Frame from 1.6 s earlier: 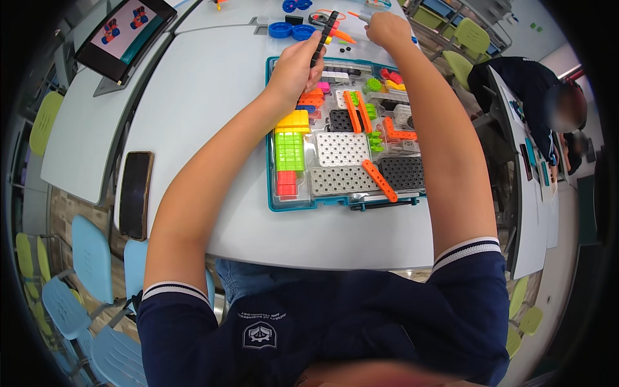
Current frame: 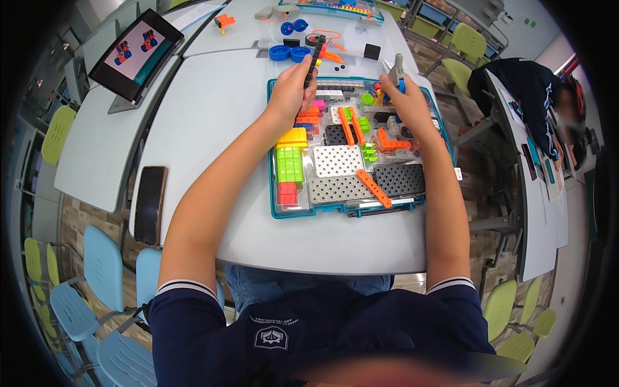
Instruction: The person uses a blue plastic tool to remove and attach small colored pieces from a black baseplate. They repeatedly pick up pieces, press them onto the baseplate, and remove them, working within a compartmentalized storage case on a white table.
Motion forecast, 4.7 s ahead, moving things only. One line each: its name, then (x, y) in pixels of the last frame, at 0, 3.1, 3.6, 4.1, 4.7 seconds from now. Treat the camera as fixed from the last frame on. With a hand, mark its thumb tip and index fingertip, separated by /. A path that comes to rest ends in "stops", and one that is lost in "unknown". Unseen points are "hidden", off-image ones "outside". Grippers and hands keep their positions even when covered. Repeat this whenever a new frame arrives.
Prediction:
black perforated baseplate with red piece: (313, 63) (304, 77) (301, 83) (300, 88) (307, 71)
blue and gray plastic pliers: (398, 74) hidden hidden hidden (382, 81)

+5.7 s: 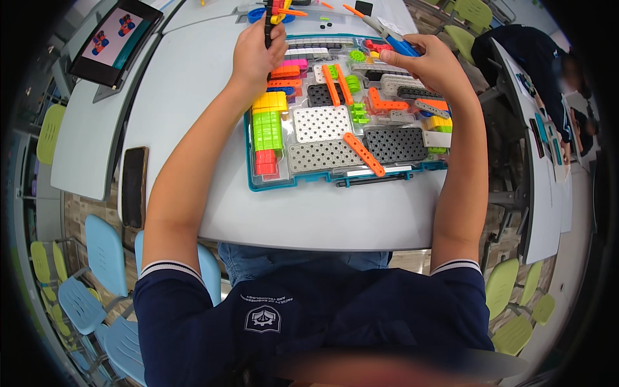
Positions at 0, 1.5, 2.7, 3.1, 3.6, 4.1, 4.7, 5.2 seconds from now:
black perforated baseplate with red piece: (268, 31) (285, 30) (282, 30) (280, 32) (283, 33) (286, 33) (271, 33) (285, 30)
blue and gray plastic pliers: (389, 36) (354, 8) (360, 38) (365, 32) (365, 33) (372, 37) (412, 31) (361, 11)
yellow angled beam: (282, 11) (298, 17) (294, 14) (295, 14) (298, 15) (302, 16) (284, 11) (299, 15)
orange axle pin: (353, 11) (334, 0) hidden hidden hidden hidden hidden hidden
orange axle pin: (295, 13) (313, 21) (310, 16) (310, 15) (313, 17) (315, 19) (365, 6) outside
left hand: (271, 17)/(275, 35) (285, 23)/(287, 42) (282, 19)/(286, 38) (281, 18)/(285, 38) unknown
right hand: (375, 62)/(399, 62) (352, 23)/(363, 13) (368, 65)/(370, 32) (371, 64)/(373, 27) (372, 65)/(376, 30) (373, 76)/(388, 44) (406, 58)/(418, 34) (345, 28)/(373, 31)

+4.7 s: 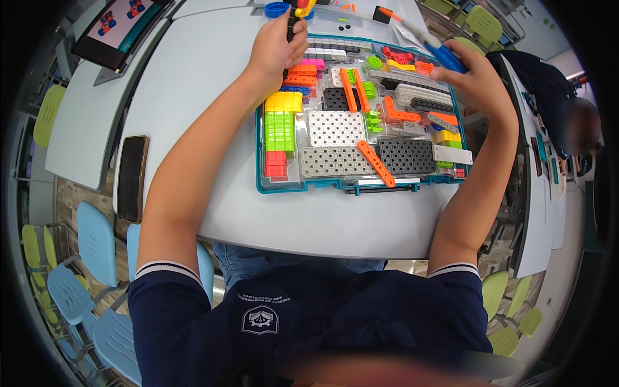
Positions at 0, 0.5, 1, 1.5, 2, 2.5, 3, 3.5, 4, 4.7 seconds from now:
black perforated baseplate with red piece: (291, 29) (305, 27) (310, 26) (308, 27) (300, 37) (299, 40) (345, 29) (350, 25) (346, 23) (336, 46)
blue and gray plastic pliers: (431, 44) (380, 17) (367, 16) (375, 2) (384, 28) (412, 16) (434, 16) (482, 30) (464, 31) (449, 31)
yellow angled beam: (307, 8) (322, 14) (325, 14) (325, 14) (323, 15) (323, 10) (354, 31) (358, 26) (358, 20) (357, 10)
orange axle pin: (389, 14) outside (349, 7) (349, 8) hidden hidden hidden hidden hidden hidden
left hand: (296, 12)/(300, 32) (308, 18)/(309, 37) (311, 17)/(311, 37) (309, 17)/(309, 38) (308, 19)/(305, 37) (315, 20)/(295, 34) (339, 18)/(340, 47) (340, 15)/(345, 47) (344, 16)/(349, 32) (340, 10)/(356, 29)
right hand: (423, 70)/(436, 47) (362, 32)/(389, 37) (356, 31)/(379, 23) (360, 22)/(390, 19) (371, 65)/(402, 38) (402, 33)/(387, 27) (409, 9)/(407, 27) (494, 1)/outside outside (413, 12)/outside

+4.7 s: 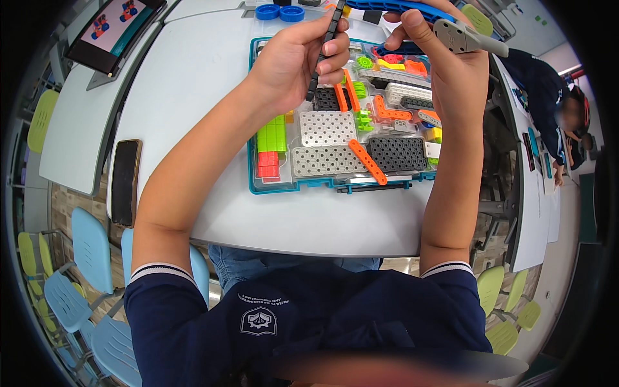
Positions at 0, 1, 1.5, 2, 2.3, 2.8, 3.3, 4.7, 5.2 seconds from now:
black perforated baseplate with red piece: (326, 46) (325, 49) (311, 49) (322, 52) (334, 58) (305, 42) (306, 56) (314, 27) (320, 42)
blue and gray plastic pliers: (437, 29) (434, 30) (448, 25) (471, 32) (484, 35) (435, 71) (416, 93) (354, 44) (401, 40)
yellow angled beam: (346, 11) (349, 20) (343, 15) (361, 17) (369, 19) (365, 21) (364, 44) (342, 28) (358, 25)
left hand: (330, 11)/(346, 30) (337, 18)/(348, 39) (325, 21)/(326, 30) (334, 11)/(356, 34) (359, 30)/(369, 45) (327, 25)/(338, 31) (336, 47)/(339, 54) (318, 36)/(311, 26) (336, 32)/(337, 31)
right hand: (401, 12)/outside (397, 22)/(392, 8) (420, 2)/outside outside (464, 6)/outside (403, 67)/(400, 49) (397, 86)/(377, 68) (342, 64)/(328, 44) (371, 39)/(377, 28)

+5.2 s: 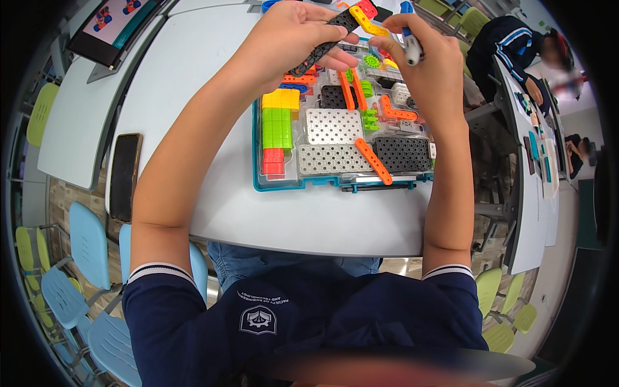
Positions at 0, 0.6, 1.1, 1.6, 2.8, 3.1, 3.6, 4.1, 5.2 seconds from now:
black perforated baseplate with red piece: (329, 39) (325, 14) (325, 15) (314, 45) (307, 52) (306, 54) (301, 57) stops
blue and gray plastic pliers: (410, 41) (418, 42) (395, 47) (403, 39) (389, 31) (387, 29) (384, 29) stops
yellow angled beam: (368, 23) (386, 18) (369, 24) (350, 20) (335, 25) (333, 24) (330, 28) (327, 30) (331, 34)
left hand: (346, 30)/(346, 29) (340, 24)/(339, 11) (370, 34)/(362, 43) (342, 17)/(354, 28) (332, 27)/(346, 34) (332, 28)/(342, 37) (328, 37)/(330, 44) (324, 43)/(329, 43) (329, 44)/(335, 48)
right hand: (379, 39)/(387, 28) (381, 38)/(394, 25) (358, 45)/(370, 26) (388, 46)/(401, 26) (375, 47)/(392, 33) (376, 45)/(400, 36) (378, 50)/(403, 32) (372, 63)/(404, 41) (368, 64)/(403, 42)

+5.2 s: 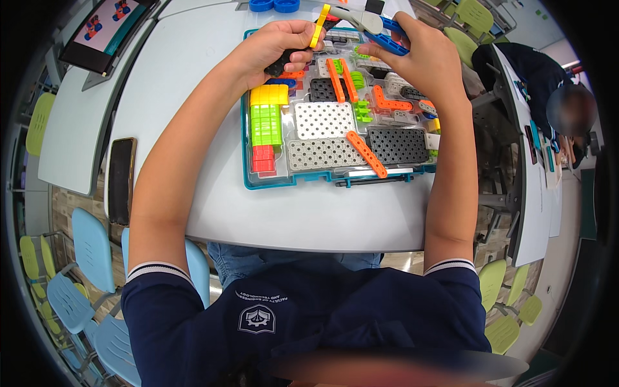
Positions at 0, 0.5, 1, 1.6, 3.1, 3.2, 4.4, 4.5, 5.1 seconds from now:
black perforated baseplate with red piece: (292, 53) (296, 53) (302, 52) (309, 54) (308, 59) (307, 59) (320, 69) (320, 69) (336, 77)
blue and gray plastic pliers: (373, 23) (379, 22) (384, 24) (390, 25) (387, 48) (384, 51) hidden hidden hidden
yellow angled beam: (319, 26) (322, 21) (328, 22) (335, 23) (322, 31) (321, 31) (340, 43) (339, 43) (353, 50)
left hand: (317, 37)/(324, 40) (323, 27)/(328, 33) (327, 29)/(330, 35) (334, 27)/(338, 39) (328, 40)/(336, 35) (325, 38)/(334, 32) (345, 44)/(344, 50) (345, 45)/(343, 51) (364, 51)/(356, 55)
right hand: (359, 55)/(395, 31) (366, 58)/(399, 41) (373, 56)/(402, 45) (380, 53)/(409, 44) (364, 63)/(384, 47) (363, 66)/(383, 49) (347, 26)/(347, 31) (347, 25)/(347, 32) (362, 20)/(355, 25)

